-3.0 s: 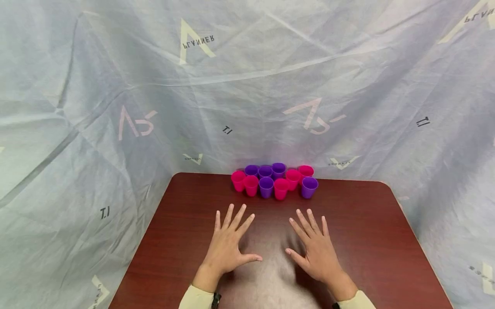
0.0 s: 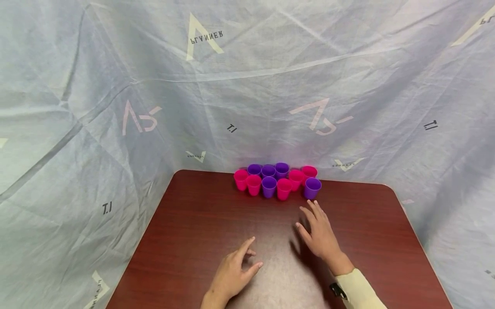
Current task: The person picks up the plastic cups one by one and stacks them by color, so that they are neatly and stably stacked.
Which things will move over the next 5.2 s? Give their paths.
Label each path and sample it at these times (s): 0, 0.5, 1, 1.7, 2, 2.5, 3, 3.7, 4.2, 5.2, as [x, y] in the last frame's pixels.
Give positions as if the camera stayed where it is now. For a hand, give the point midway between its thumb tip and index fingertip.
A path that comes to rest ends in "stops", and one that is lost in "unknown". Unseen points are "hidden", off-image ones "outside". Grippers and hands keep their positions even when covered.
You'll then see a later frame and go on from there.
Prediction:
purple plastic cup: [312, 188] [312, 188] [312, 188] [312, 188] [312, 188] [312, 188] [309, 185] [308, 192] [300, 198] [290, 210]
left hand: [259, 251] [259, 255] [258, 256] [257, 255] [256, 257] [255, 259] stops
right hand: [300, 217] [300, 211] [299, 204] [303, 194] [303, 191] [306, 188] [308, 188] [306, 194] [301, 196] [289, 207]

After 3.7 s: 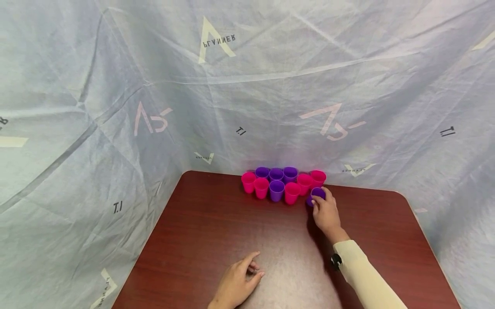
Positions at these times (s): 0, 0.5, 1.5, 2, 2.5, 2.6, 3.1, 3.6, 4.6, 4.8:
purple plastic cup: [316, 197] [308, 202] [298, 215] [289, 225] [282, 232] [282, 233] [277, 238] [271, 245] [266, 254] [265, 255]
left hand: [263, 264] [263, 266] [265, 265] [267, 265] [268, 261] [268, 261] [270, 259] [267, 255] [264, 252] [265, 252]
right hand: [315, 199] [310, 201] [298, 212] [289, 219] [281, 225] [280, 226] [274, 233] [267, 244] [258, 257] [258, 257]

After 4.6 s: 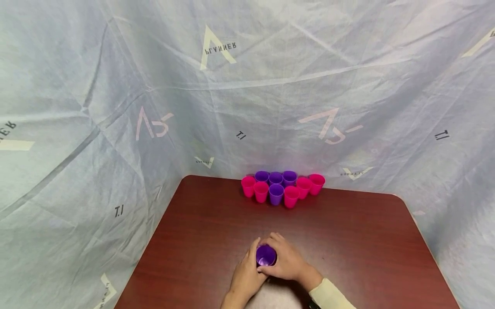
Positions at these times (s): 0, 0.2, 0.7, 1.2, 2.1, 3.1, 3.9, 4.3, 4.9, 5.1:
purple plastic cup: [276, 194] [276, 194] [276, 194] [276, 194] [276, 194] [276, 194] [272, 202] [273, 205] [273, 213] [273, 216]
right hand: [258, 260] [259, 259] [266, 245] [269, 232] [272, 211] [271, 202] [274, 212] [274, 214] [279, 216] [282, 216]

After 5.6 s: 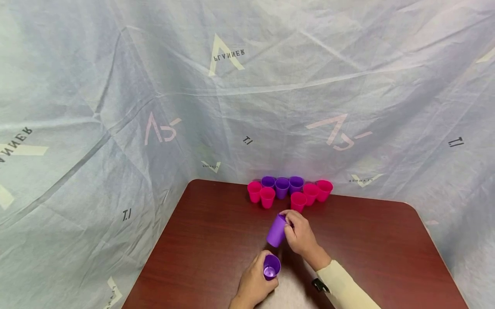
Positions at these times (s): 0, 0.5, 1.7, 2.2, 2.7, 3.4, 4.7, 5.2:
purple plastic cup: [278, 231] [275, 246] [270, 263] stops
right hand: [291, 227] [289, 240] [275, 269] [271, 270] [265, 266] [271, 242] [277, 206] [278, 197]

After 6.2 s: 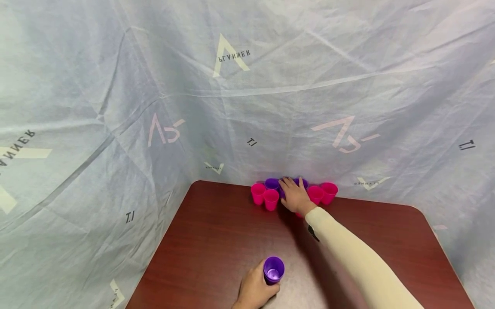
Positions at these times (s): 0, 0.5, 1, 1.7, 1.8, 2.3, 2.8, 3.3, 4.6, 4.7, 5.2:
purple plastic cup: [284, 188] [284, 188] [285, 187] [287, 186] [287, 186] [286, 196] [283, 209] [281, 225] [278, 257] [278, 259] [276, 262]
right hand: [281, 190] [283, 190] [282, 187] [285, 184] [285, 184] [285, 193] [284, 199] [282, 209] [272, 245] [272, 248] [270, 259]

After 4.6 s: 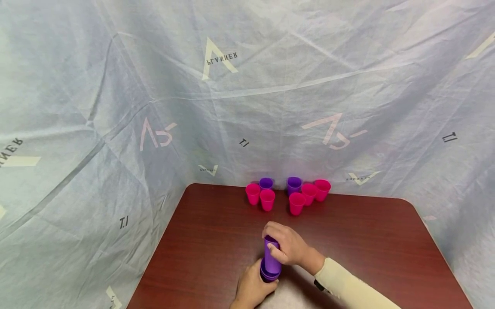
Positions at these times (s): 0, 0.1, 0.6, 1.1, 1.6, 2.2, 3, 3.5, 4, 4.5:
purple plastic cup: [271, 254] [271, 256] [270, 260] [268, 269] [267, 268] [267, 265] [271, 266] stops
left hand: [274, 275] [275, 275] [274, 277] [273, 279] [273, 276] [271, 260] [279, 263] stops
right hand: [267, 243] [266, 246] [264, 257] [263, 271] [261, 270] [258, 263] [268, 250] [279, 216] [287, 198] [289, 189]

